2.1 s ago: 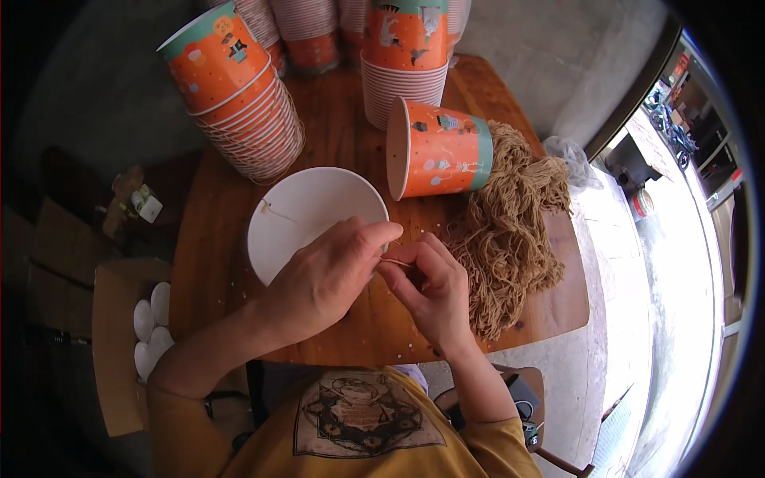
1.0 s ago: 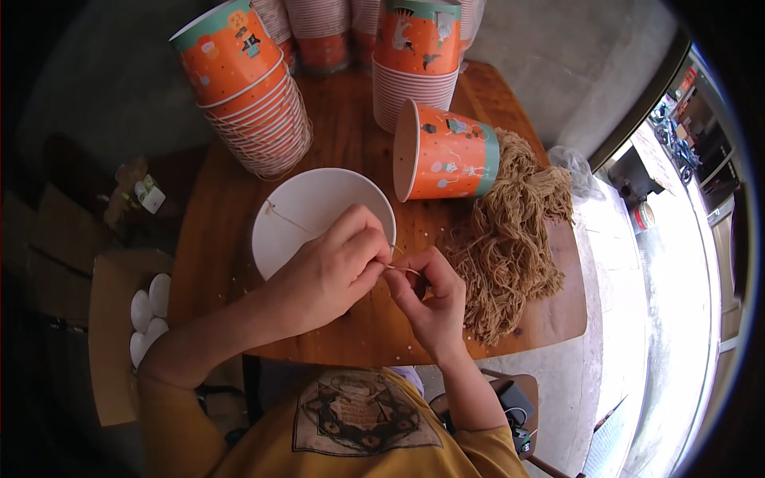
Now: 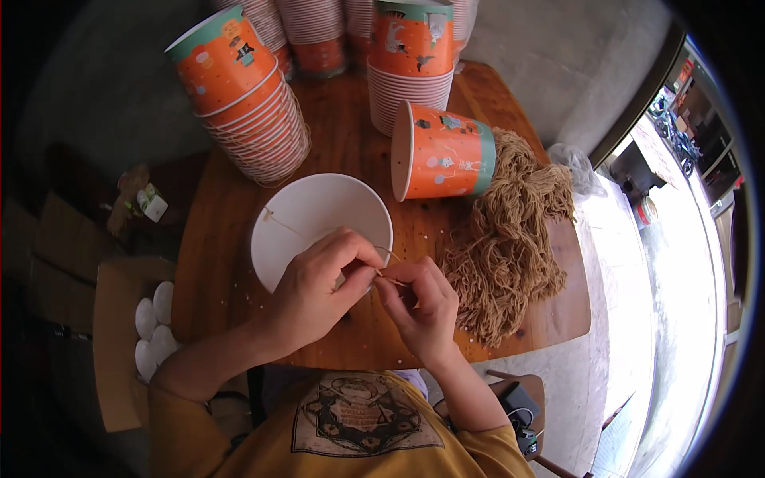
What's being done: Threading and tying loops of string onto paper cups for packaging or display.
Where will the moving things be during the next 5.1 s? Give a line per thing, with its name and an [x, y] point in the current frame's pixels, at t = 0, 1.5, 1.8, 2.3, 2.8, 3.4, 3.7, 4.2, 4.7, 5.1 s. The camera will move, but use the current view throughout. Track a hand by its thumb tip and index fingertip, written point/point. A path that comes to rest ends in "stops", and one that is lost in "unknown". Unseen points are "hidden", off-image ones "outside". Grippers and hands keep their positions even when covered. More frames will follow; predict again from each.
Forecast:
left hand: [368, 271]/[372, 262] [364, 272]/[367, 264] [371, 274]/[372, 247] [374, 270]/[376, 232] [379, 273]/[383, 234] [379, 272]/[382, 235] [377, 278]/[389, 236] [381, 277]/[389, 235] [383, 279]/[395, 237] [372, 274]/[382, 256]
right hand: [378, 282]/[389, 275] [377, 284]/[388, 276] [382, 281]/[389, 277] [395, 271]/[399, 271] [394, 270]/[393, 267] [393, 282]/[402, 278] [391, 283]/[401, 274] [393, 286]/[401, 277] [398, 276]/[403, 272] [403, 274]/[407, 272]

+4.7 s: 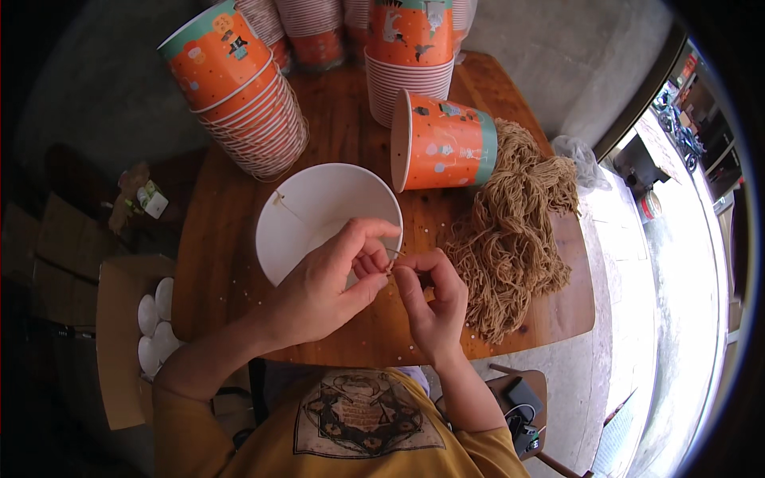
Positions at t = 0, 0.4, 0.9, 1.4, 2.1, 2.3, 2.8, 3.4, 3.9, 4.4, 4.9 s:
orange paper cup: [329, 222] [329, 221] [330, 221] [331, 222] [330, 220] [330, 221] [325, 219] [320, 224] [328, 244] [326, 238] [325, 238]
piece of twine: [392, 263] [394, 261] [395, 267] [395, 273] [385, 272] [385, 277] [381, 274] [368, 283] [332, 270] [340, 238] [335, 236]
left hand: [380, 275]/[392, 231] [370, 270]/[380, 251] [368, 271]/[373, 267] [372, 273]/[374, 269] [361, 265]/[364, 262] [362, 268]/[365, 263] [354, 258]/[357, 255] [351, 275]/[345, 259] [298, 296]/[296, 287] [326, 275]/[316, 275] [328, 306]/[316, 289]
right hand: [397, 271]/[402, 267] [401, 269]/[406, 267] [404, 276]/[409, 273] [400, 287]/[411, 274] [390, 293]/[401, 283] [388, 292]/[397, 284] [385, 299]/[398, 286] [393, 299]/[394, 291] [347, 262]/[342, 250] [347, 237]/[352, 234] [350, 228]/[356, 225]

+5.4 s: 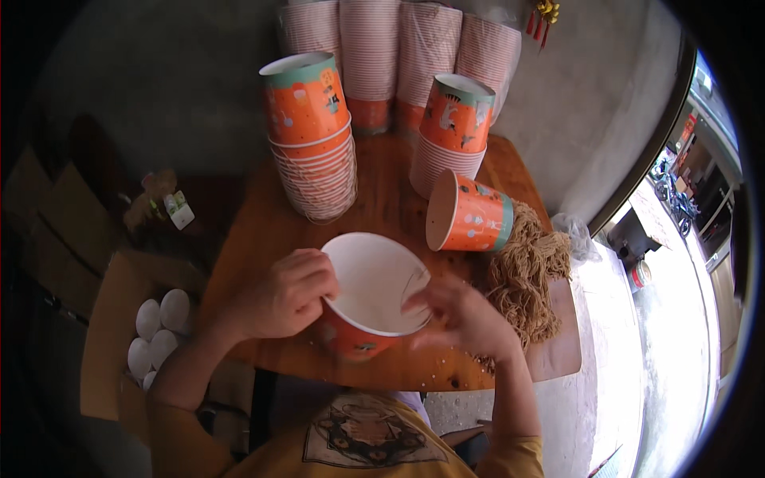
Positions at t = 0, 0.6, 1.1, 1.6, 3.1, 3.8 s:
orange paper cup: [371, 296] [302, 64] [313, 101] stops
orange paper cup: [470, 214] [470, 214] [470, 214] [441, 224] [401, 239] [397, 243]
left hand: [316, 295]/[328, 293] [155, 274]/[157, 262] [378, 239]/[382, 228] [425, 233]/[437, 221] [410, 287]/[425, 269] [398, 340]/[396, 335]
right hand: [410, 331]/[413, 306] [333, 87]/[325, 98] [400, 211]/[399, 204] [533, 283]/[533, 278] [476, 297]/[479, 293] [409, 342]/[408, 339]

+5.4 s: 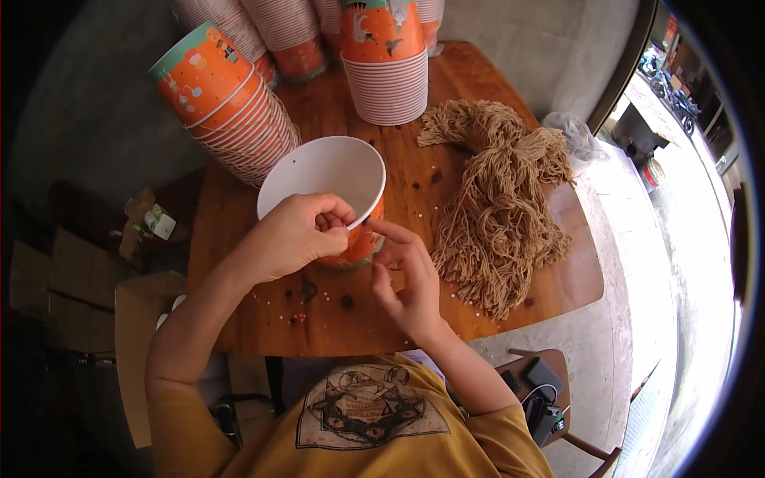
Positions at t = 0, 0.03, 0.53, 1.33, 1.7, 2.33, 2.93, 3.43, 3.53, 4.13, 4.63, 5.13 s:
orange paper cup: [326, 197] [326, 198] [323, 200] [327, 195] [327, 195] [324, 194] [300, 209] [271, 241] [263, 240] [272, 237] [273, 236] [283, 236]
piece of twine: [354, 228] [353, 229] [359, 237] [368, 228] [366, 227] [371, 227] [345, 215] [406, 229] [335, 234] [346, 223] [351, 218] [347, 235]
left hand: [343, 237]/[349, 228] [344, 238]/[350, 228] [345, 238]/[352, 231] [350, 240]/[361, 223] [353, 238]/[363, 222] [355, 217]/[353, 216] [338, 234]/[347, 205] [333, 245]/[339, 228] [329, 243]/[335, 233] [346, 241]/[351, 249] [344, 232]/[349, 243] [338, 246]/[343, 236]
right hand: [375, 265]/[384, 259] [374, 266]/[382, 260] [369, 273]/[378, 264] [374, 238]/[381, 234] [373, 234]/[380, 232] [371, 231]/[382, 227] [349, 223]/[344, 227] [339, 228]/[335, 232] [337, 232]/[335, 228] [355, 186]/[344, 183] [361, 243]/[364, 234] [382, 242]/[375, 234]

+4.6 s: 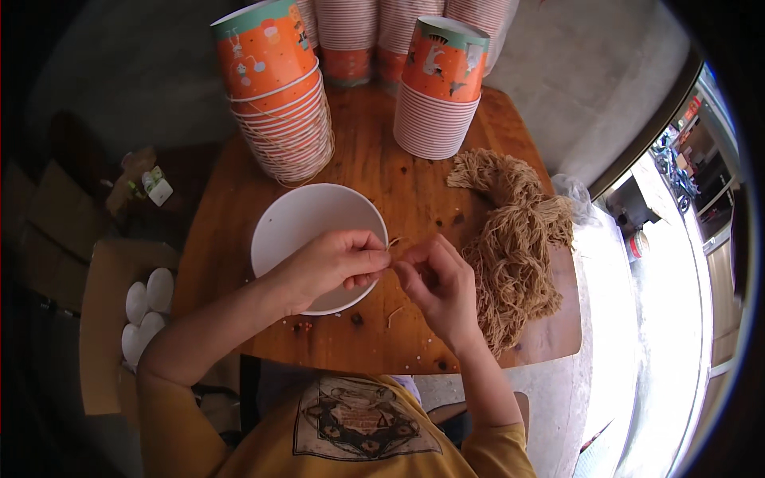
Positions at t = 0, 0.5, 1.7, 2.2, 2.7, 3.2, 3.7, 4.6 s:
piece of twine: [393, 245] [384, 259] [388, 258] [384, 269] [377, 272] [383, 267] stops
left hand: [386, 257]/[385, 267] [375, 268]/[380, 259] [379, 263]/[416, 232] [371, 268]/[376, 258] [368, 270]/[368, 260] [375, 273]/[384, 227] [381, 268]/[383, 227] [374, 266]/[385, 241]
right hand: [397, 270]/[403, 262] [415, 273]/[410, 264] [391, 270]/[399, 264] [387, 276]/[397, 272] [383, 285]/[393, 280] [390, 272]/[391, 272] [393, 275]/[407, 267] [398, 274]/[401, 272]

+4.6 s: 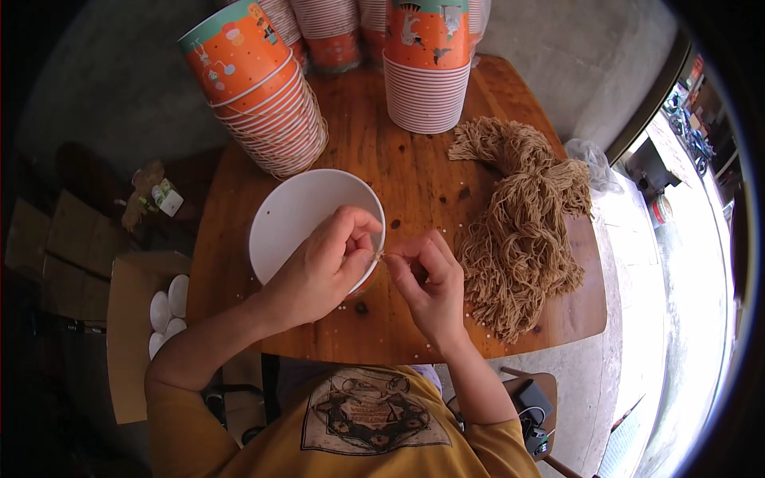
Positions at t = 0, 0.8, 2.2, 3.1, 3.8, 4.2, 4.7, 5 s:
orange paper cup: [316, 232] [315, 232] [325, 231] [354, 226] [353, 226] [362, 226] [330, 228] [322, 231]
piece of twine: [381, 255] [374, 259] [401, 268] [339, 246] [339, 246] [335, 247] [376, 196] [326, 235]
left hand: [365, 253]/[373, 225] [365, 254]/[370, 234] [361, 302]/[352, 276] [329, 263]/[318, 264] [319, 294]/[322, 285] [308, 287]/[321, 284] [265, 209]/[271, 204] [402, 290]/[390, 255]
right hand: [393, 260]/[395, 257] [379, 271]/[386, 255] [422, 287]/[428, 279] [349, 233]/[359, 227] [359, 228]/[361, 222] [366, 229]/[366, 222] [491, 170]/[473, 171] [426, 179]/[397, 175]

